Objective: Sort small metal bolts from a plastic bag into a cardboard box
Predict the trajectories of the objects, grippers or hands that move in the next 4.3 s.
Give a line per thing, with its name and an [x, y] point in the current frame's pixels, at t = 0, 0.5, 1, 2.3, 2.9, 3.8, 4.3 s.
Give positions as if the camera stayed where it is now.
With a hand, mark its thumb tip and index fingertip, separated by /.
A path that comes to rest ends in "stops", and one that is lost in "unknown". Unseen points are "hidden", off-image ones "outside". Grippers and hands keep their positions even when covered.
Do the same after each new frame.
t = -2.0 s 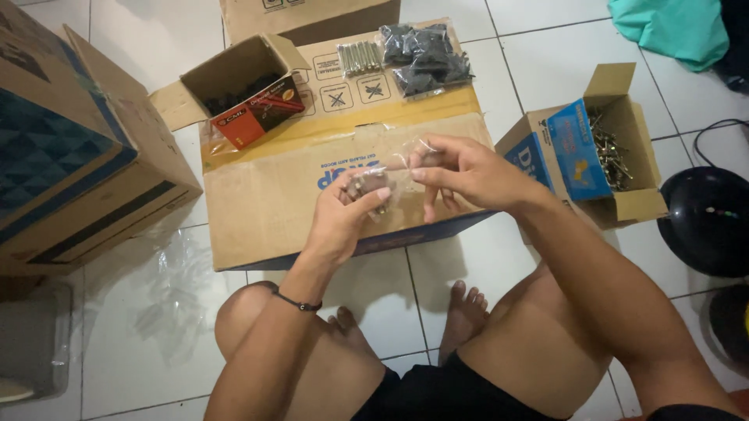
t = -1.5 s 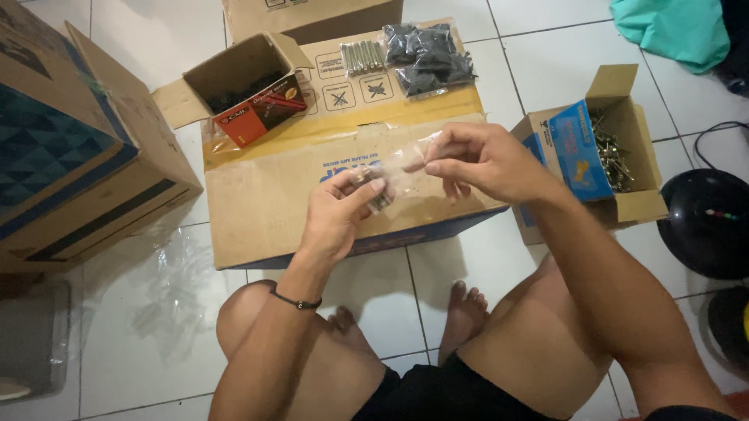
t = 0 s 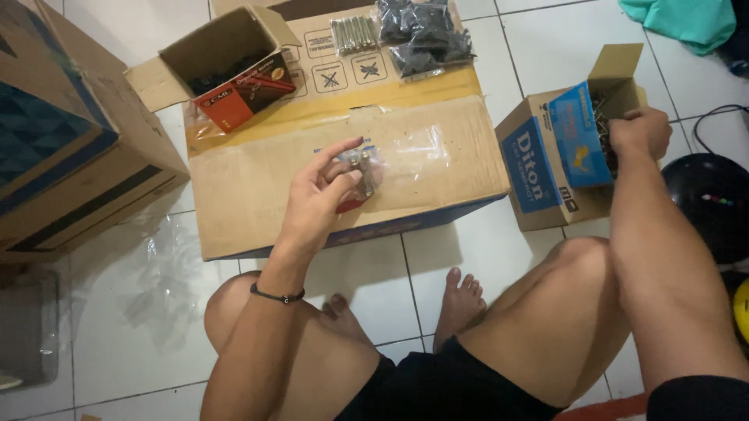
clear plastic bag of bolts: [380, 167] [378, 166] [380, 165] [375, 167] [383, 178] [375, 175] [378, 184]
small metal bolt: hidden hidden [481, 107] [418, 149] hidden hidden hidden
left hand: [356, 174]/[362, 141] [355, 171]/[361, 141] [357, 168]/[359, 139] [343, 157]/[347, 131] [358, 173]/[366, 141] [369, 182]/[358, 143] [376, 192]/[365, 149]
right hand: [614, 126]/[622, 116] [651, 99]/[652, 93] [492, 112]/[480, 102] [430, 141]/[433, 126] [419, 181]/[397, 164] [395, 180]/[380, 169] [410, 198]/[379, 186]

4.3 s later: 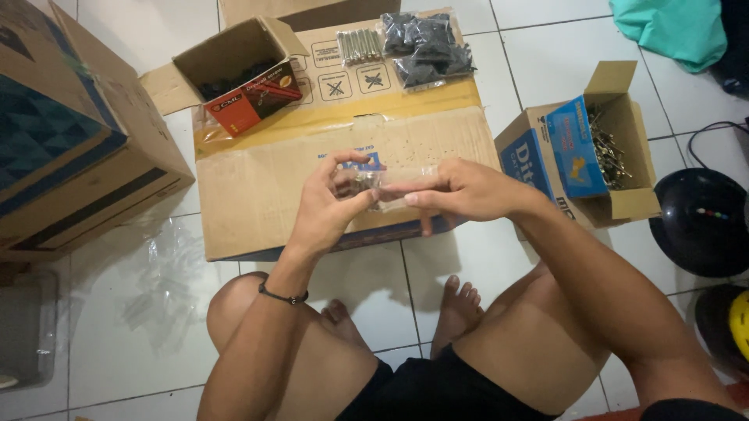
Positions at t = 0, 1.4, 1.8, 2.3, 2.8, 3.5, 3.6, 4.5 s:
clear plastic bag of bolts: [382, 187] [409, 182] [395, 171] [405, 173] [372, 169] [382, 173] [380, 172] [385, 179]
left hand: [380, 194]/[369, 154] [392, 183]/[387, 156] [356, 158]/[380, 153] [382, 170]/[396, 164] [343, 158]/[362, 155] [352, 164]/[363, 160] [356, 169]/[363, 162] [370, 179]/[372, 170]
right hand: [413, 201]/[383, 188] [472, 169]/[436, 171] [447, 156]/[421, 160] [451, 157]/[426, 159] [586, 76]/[579, 84] [605, 151]/[611, 146] [604, 152]/[622, 146] [626, 95]/[631, 87]

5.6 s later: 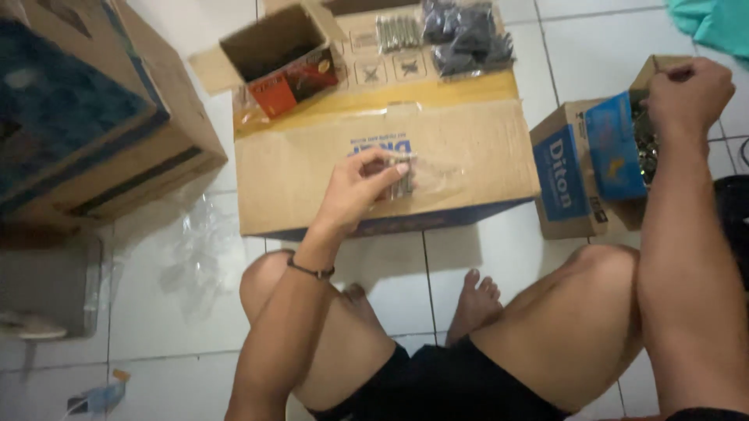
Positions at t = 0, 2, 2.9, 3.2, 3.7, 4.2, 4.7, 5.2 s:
clear plastic bag of bolts: [413, 179] [409, 167] [406, 170] [404, 168] [405, 166] [406, 164] [399, 156] [393, 150]
small metal bolt: hidden hidden hidden hidden hidden hidden [488, 123] [470, 132]
left hand: [406, 167]/[402, 171] [403, 163]/[397, 154] [400, 163]/[395, 153] [393, 161]/[388, 153] [391, 157]/[392, 154] [394, 157]/[393, 149] [382, 151]/[380, 146] [377, 152]/[374, 145]

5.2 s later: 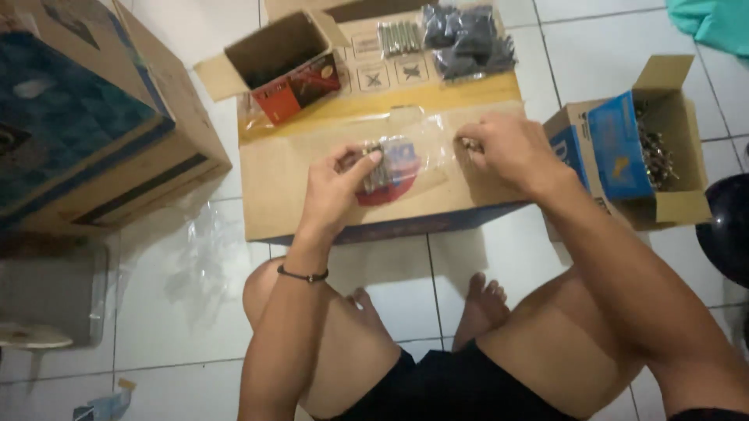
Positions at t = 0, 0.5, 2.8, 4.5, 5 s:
small metal bolt: [469, 144] [474, 122] hidden hidden hidden
left hand: [376, 164]/[372, 156] [377, 160]/[373, 152] [392, 169]/[378, 159] [391, 164]/[378, 159] [382, 165]/[369, 157]
right hand: [470, 156]/[463, 144] [477, 115]/[488, 99] unknown

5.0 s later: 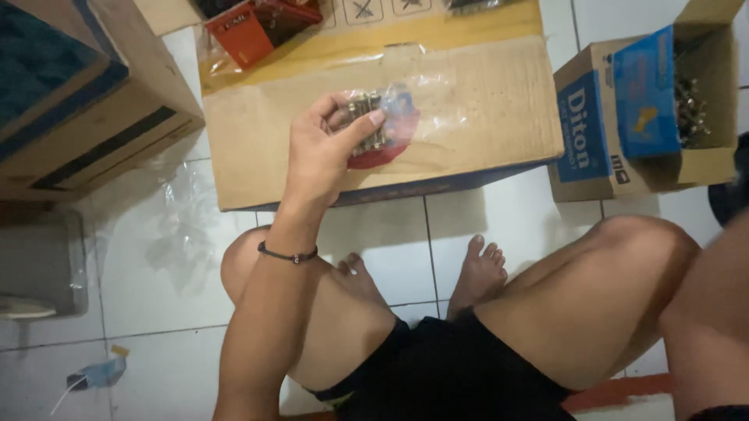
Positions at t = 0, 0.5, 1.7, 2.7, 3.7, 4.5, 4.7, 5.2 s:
small metal bolt: hidden hidden [650, 15] [421, 104] hidden hidden hidden hidden
left hand: [373, 116]/[356, 105] [373, 116]/[357, 101] [373, 114]/[371, 96] [356, 96]/[368, 95] [400, 132]/[385, 98] [396, 124]/[379, 94] [394, 121]/[380, 99] [392, 122]/[385, 110]

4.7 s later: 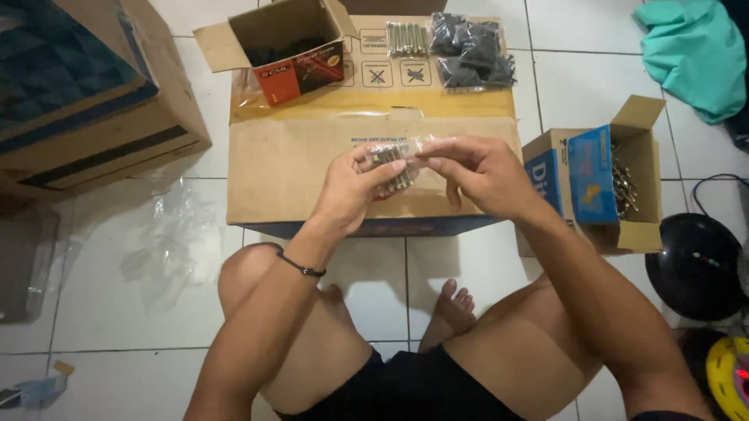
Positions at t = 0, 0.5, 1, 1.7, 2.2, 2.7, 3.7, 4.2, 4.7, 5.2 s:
small metal bolt: hidden hidden hidden hidden hidden [669, 141] [658, 179] [612, 154] [532, 110] [466, 134]
right hand: [436, 165]/[419, 149] [439, 184]/[414, 161] [621, 99]/[622, 100] [612, 186]/[615, 182] [632, 166]/[638, 165] [660, 140]/[659, 139] [672, 174]/[681, 180] [679, 129]/[682, 126] [552, 88]/[559, 84] [489, 119]/[484, 108]

